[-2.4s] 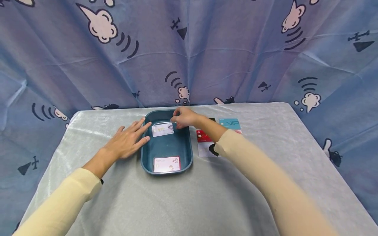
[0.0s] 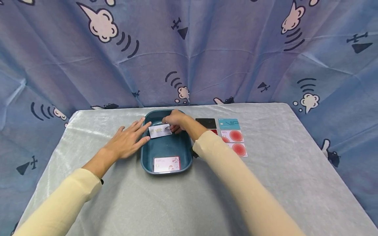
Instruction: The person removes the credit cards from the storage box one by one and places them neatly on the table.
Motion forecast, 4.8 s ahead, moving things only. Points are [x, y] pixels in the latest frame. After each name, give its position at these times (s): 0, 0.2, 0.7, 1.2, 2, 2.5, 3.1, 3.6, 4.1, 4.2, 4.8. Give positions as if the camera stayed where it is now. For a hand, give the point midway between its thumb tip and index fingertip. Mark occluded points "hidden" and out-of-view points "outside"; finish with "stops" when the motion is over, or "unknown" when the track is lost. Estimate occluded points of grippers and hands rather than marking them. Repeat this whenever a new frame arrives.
white VIP card with diamond picture: [160, 130] [160, 131] [160, 131] [155, 132] [153, 134] [155, 135] [157, 132] [163, 131] [176, 138] [177, 140] [203, 153]
right hand: [172, 122] [173, 121] [172, 122] [168, 125] [165, 132] [169, 132] [170, 130] [174, 128] [185, 133] [187, 135] [214, 146]

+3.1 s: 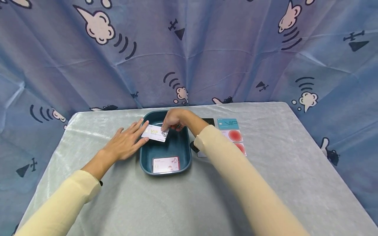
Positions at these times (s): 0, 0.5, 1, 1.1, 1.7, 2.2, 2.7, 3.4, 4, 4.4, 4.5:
white VIP card with diamond picture: [155, 133] [161, 132] [173, 138] [175, 140] [201, 153] [208, 162] [211, 164] stops
right hand: [169, 130] [172, 128] [183, 133] [185, 135] [211, 146] [219, 155] [220, 157] [220, 158] [219, 146] [202, 130] [198, 130]

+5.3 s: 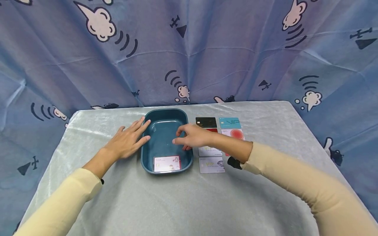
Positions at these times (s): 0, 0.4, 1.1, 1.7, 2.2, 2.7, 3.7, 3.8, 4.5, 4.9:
pale pink VIP card: [167, 164] [167, 164] [166, 164] [162, 163] [162, 164] [162, 163] [159, 159] [158, 159] [161, 155] [166, 145]
black card with white Vip lettering: hidden hidden hidden hidden hidden hidden hidden hidden [164, 164] [167, 147]
right hand: [181, 141] [177, 149] [174, 150] [171, 151] [173, 151] [173, 150] [169, 150] [169, 151] [173, 149] [178, 139]

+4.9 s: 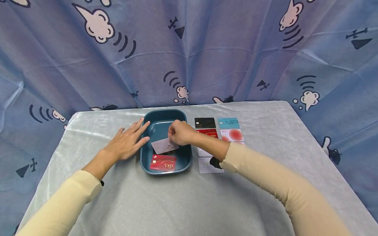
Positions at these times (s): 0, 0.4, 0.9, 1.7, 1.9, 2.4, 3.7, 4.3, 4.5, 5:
pale pink VIP card: [165, 146] [169, 143] [187, 139] [222, 144] [230, 152] [240, 162] [238, 168] stops
right hand: [177, 139] [181, 136] [198, 133] [232, 136] [239, 141] [248, 152] [252, 154] [242, 133] [233, 127] [204, 126]

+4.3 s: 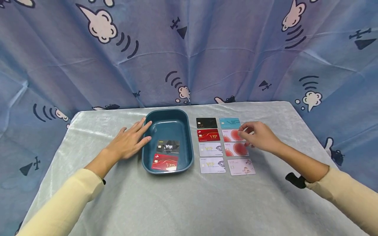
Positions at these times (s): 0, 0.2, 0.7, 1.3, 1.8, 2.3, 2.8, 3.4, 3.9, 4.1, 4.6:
black card with white Vip lettering: [168, 146] [168, 146] [168, 146] [168, 146] [168, 146] [167, 147] [167, 147] [161, 148] stops
right hand: [244, 134] [235, 127] [206, 126] [183, 132] [181, 131] [177, 132] [177, 131] [173, 129] [173, 130] [174, 131] [174, 136]

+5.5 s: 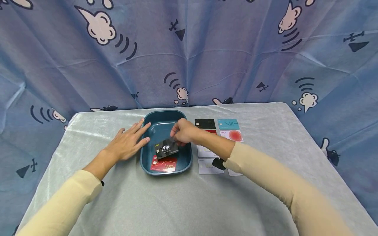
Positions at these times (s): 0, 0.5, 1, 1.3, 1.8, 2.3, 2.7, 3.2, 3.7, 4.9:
black card with white Vip lettering: [167, 148] [176, 149] [187, 154] [200, 164] [212, 175] [214, 182] stops
right hand: [180, 138] [190, 138] [203, 143] [216, 152] [228, 163] [229, 172] [229, 175] [226, 169] [207, 148] [176, 152]

